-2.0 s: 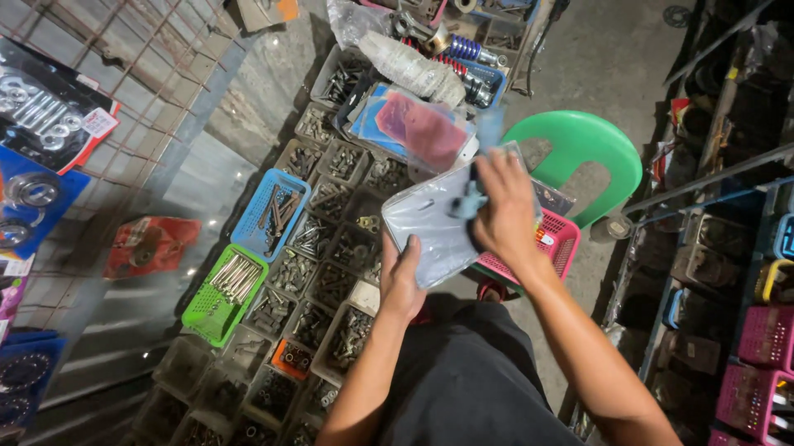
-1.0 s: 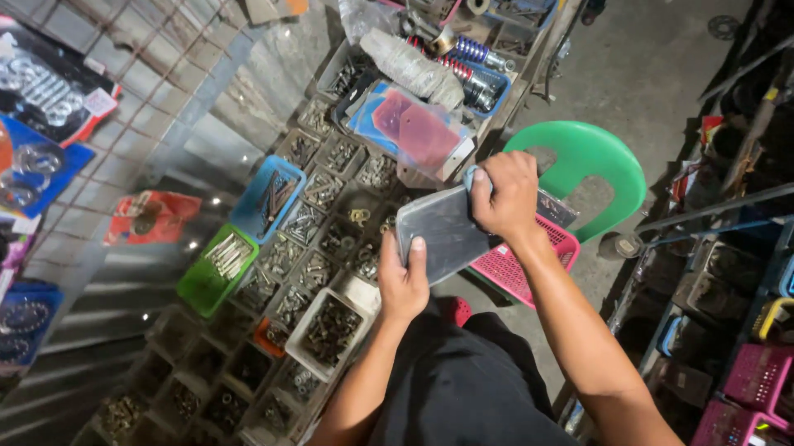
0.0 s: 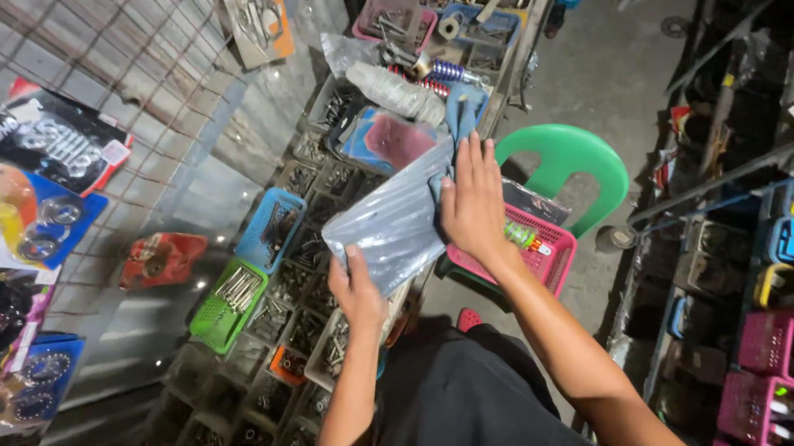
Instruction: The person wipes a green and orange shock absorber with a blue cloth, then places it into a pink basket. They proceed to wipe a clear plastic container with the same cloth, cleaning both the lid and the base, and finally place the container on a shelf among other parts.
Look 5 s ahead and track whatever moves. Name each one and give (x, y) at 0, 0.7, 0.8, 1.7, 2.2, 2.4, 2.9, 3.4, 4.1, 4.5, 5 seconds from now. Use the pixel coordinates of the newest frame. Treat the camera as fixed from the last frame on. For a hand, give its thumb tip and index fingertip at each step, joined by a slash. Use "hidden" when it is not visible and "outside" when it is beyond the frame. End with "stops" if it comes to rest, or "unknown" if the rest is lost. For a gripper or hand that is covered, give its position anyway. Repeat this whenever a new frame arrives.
flat dark item in clear plastic packaging: (407, 217) (396, 228) (403, 226) (494, 220) (428, 235) (388, 240) (390, 239) (422, 233) (449, 174) (424, 175) (391, 214)
blue cloth: (459, 134) (423, 177) (379, 204) (482, 188) (411, 211) (421, 179) (453, 199) (488, 206) (525, 176) (429, 230) (473, 196)
left hand: (358, 241)/(369, 242) (343, 246)/(307, 231) (346, 248)/(314, 229) (442, 240)/(446, 227) (371, 261)/(371, 253) (323, 270)/(338, 263) (335, 255)/(341, 250) (366, 231)/(374, 244) (398, 214)/(397, 216) (373, 219)/(372, 216) (334, 245)/(335, 240)
right hand: (442, 187)/(457, 144) (418, 246)/(418, 206) (392, 270)/(385, 231) (479, 193)/(482, 187) (409, 216)/(417, 202) (421, 180)/(424, 151) (449, 183)/(459, 198) (495, 189)/(502, 215) (553, 136)/(517, 161) (440, 213)/(436, 201) (479, 177)/(475, 200)

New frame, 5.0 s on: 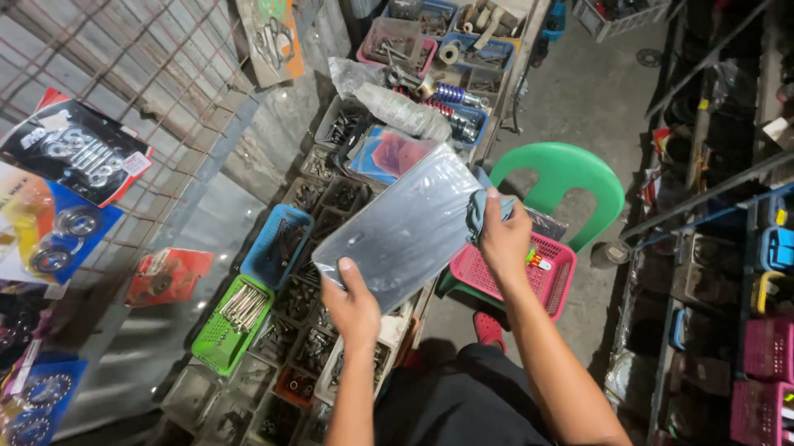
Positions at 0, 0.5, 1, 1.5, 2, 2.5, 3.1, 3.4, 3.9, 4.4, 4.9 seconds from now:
flat dark item in clear plastic packaging: (403, 229) (431, 254) (469, 251) (439, 269) (444, 279) (468, 268) (473, 265) (472, 271) (402, 269) (436, 251) (440, 240)
blue cloth: (484, 211) (497, 197) (472, 222) (460, 233) (408, 273) (467, 247) (502, 226) (432, 269) (465, 207) (505, 216) (527, 212)
left hand: (348, 260)/(347, 256) (378, 257)/(377, 256) (419, 257)/(415, 257) (402, 281)/(397, 282) (417, 286)/(410, 287) (435, 275)/(426, 280) (441, 277)/(430, 279) (437, 286)/(428, 286) (346, 280)/(351, 283) (367, 264)/(371, 260) (377, 255)/(377, 248)
right hand: (489, 192)/(486, 215) (497, 182)/(506, 205) (467, 209)/(476, 209) (453, 211)/(470, 220) (408, 246)/(424, 255) (464, 219)/(477, 228) (493, 202)/(505, 215) (439, 244)/(450, 247) (484, 176)/(466, 181) (506, 207)/(503, 223) (525, 200)/(525, 203)

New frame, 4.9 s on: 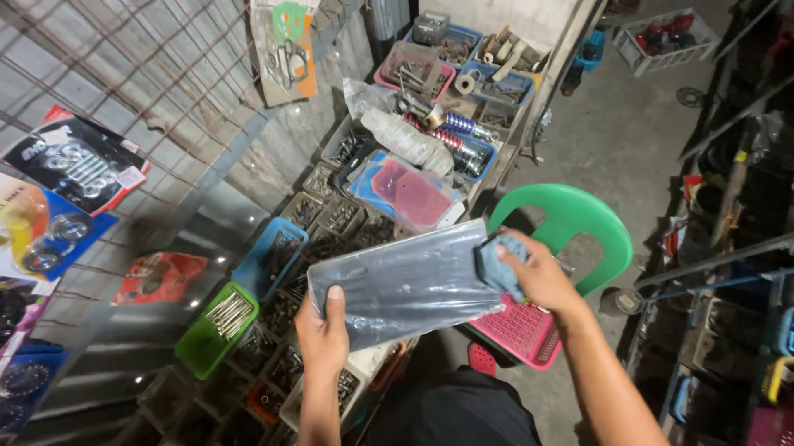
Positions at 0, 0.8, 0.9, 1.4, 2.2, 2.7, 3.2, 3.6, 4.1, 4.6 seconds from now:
flat dark item in clear plastic packaging: (404, 284) (380, 296) (382, 300) (407, 300) (384, 275) (368, 304) (385, 313) (416, 277) (435, 228) (409, 237)
blue cloth: (500, 264) (460, 264) (458, 277) (482, 270) (466, 291) (442, 289) (462, 301) (491, 278) (493, 234) (468, 238)
left hand: (335, 293)/(340, 284) (317, 301)/(323, 290) (318, 304)/(325, 293) (342, 297)/(348, 288) (322, 285)/(332, 287) (306, 299)/(316, 296) (322, 302)/(330, 294) (352, 282)/(359, 283) (377, 270)/(381, 269) (351, 267)/(351, 265)
right hand: (500, 252)/(499, 254) (470, 257)/(468, 236) (470, 257)/(461, 248) (482, 248)/(479, 265) (468, 259)/(470, 284) (443, 270)/(441, 278) (466, 270)/(459, 292) (498, 256)/(493, 276) (505, 225)/(488, 222) (463, 227)/(450, 238)

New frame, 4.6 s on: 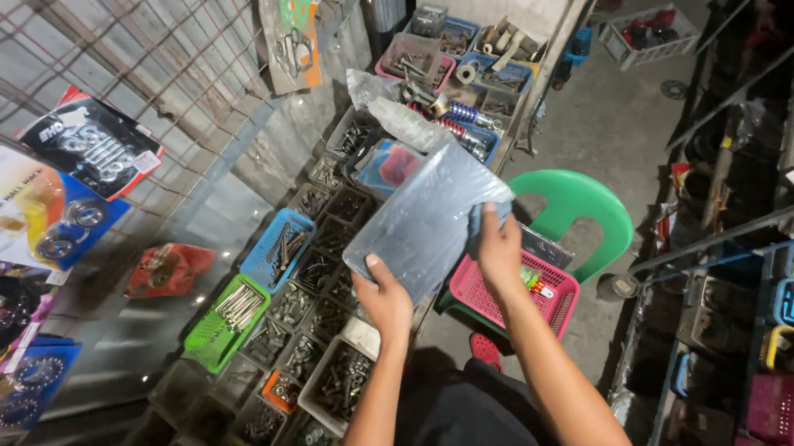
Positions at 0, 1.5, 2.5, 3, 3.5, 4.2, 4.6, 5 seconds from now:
flat dark item in clear plastic packaging: (428, 222) (456, 261) (424, 263) (436, 274) (471, 268) (437, 286) (432, 290) (459, 264)
blue cloth: (486, 221) (505, 240) (413, 272) (470, 241) (517, 214) (474, 220) (469, 228) (418, 247)
left hand: (372, 253)/(370, 252) (409, 284)/(415, 282) (382, 288)/(406, 295) (407, 293)/(410, 298) (438, 293)/(436, 304) (405, 314)/(414, 317) (383, 309)/(398, 312) (395, 273)/(417, 279)
right hand: (482, 210)/(469, 221) (492, 258)/(489, 226) (410, 296)/(396, 271) (471, 254)/(462, 231) (500, 245)/(501, 207) (458, 253)/(460, 214) (448, 260)/(453, 223) (406, 293)/(398, 251)

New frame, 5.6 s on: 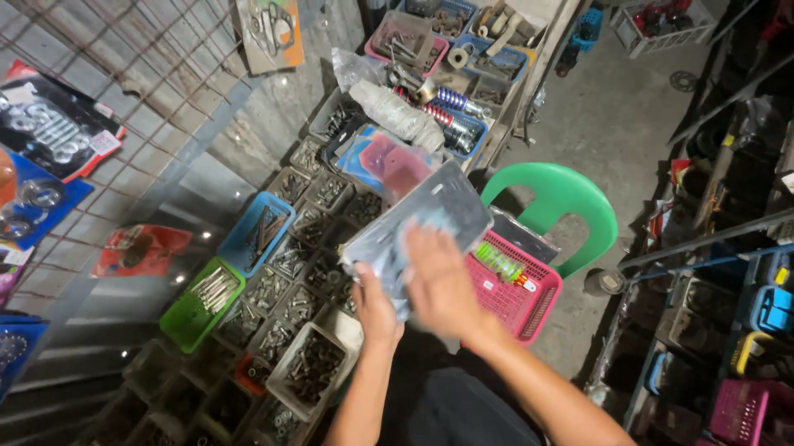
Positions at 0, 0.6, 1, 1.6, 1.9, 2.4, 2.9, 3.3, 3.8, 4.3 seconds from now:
flat dark item in clear plastic packaging: (418, 235) (402, 247) (358, 250) (365, 238) (384, 223) (413, 215) (386, 219) (358, 241) (343, 255) (296, 256)
blue cloth: (417, 242) (389, 233) (408, 231) (404, 235) (418, 235) (437, 222) (388, 253) (410, 225) (410, 234) (352, 232)
left hand: (364, 254)/(375, 255) (361, 256)/(374, 263) (318, 271)/(339, 271) (322, 267)/(340, 271) (335, 240)/(357, 240) (367, 235)/(388, 233) (334, 249)/(353, 253) (306, 256)/(330, 260) (285, 274)/(312, 278) (229, 280)/(266, 284)
right hand: (410, 271)/(407, 231) (387, 261)/(377, 229) (386, 249)/(397, 218) (389, 262)/(399, 229) (401, 268)/(400, 233) (427, 257)/(423, 224) (381, 293)/(374, 259) (392, 256)/(393, 225) (390, 260)/(392, 230) (335, 270)/(332, 238)

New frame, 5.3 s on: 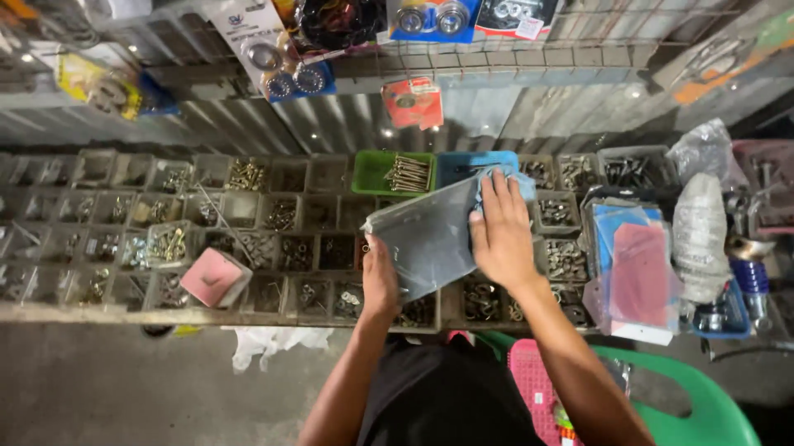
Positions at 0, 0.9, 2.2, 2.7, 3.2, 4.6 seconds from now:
flat dark item in clear plastic packaging: (437, 238) (449, 244) (392, 217) (394, 217) (407, 206) (436, 178)
blue cloth: (506, 188) (397, 229) (360, 183) (375, 201) (442, 198) (462, 231)
left hand: (376, 232)/(399, 246) (382, 241)/(395, 273) (302, 205)/(332, 213) (300, 217)/(327, 225) (321, 205)/(345, 211) (371, 273)/(389, 222)
right hand: (474, 216)/(479, 180) (405, 227)/(399, 209) (331, 231)/(321, 186) (352, 228)/(338, 200) (410, 223)/(401, 202) (454, 193)/(465, 175)

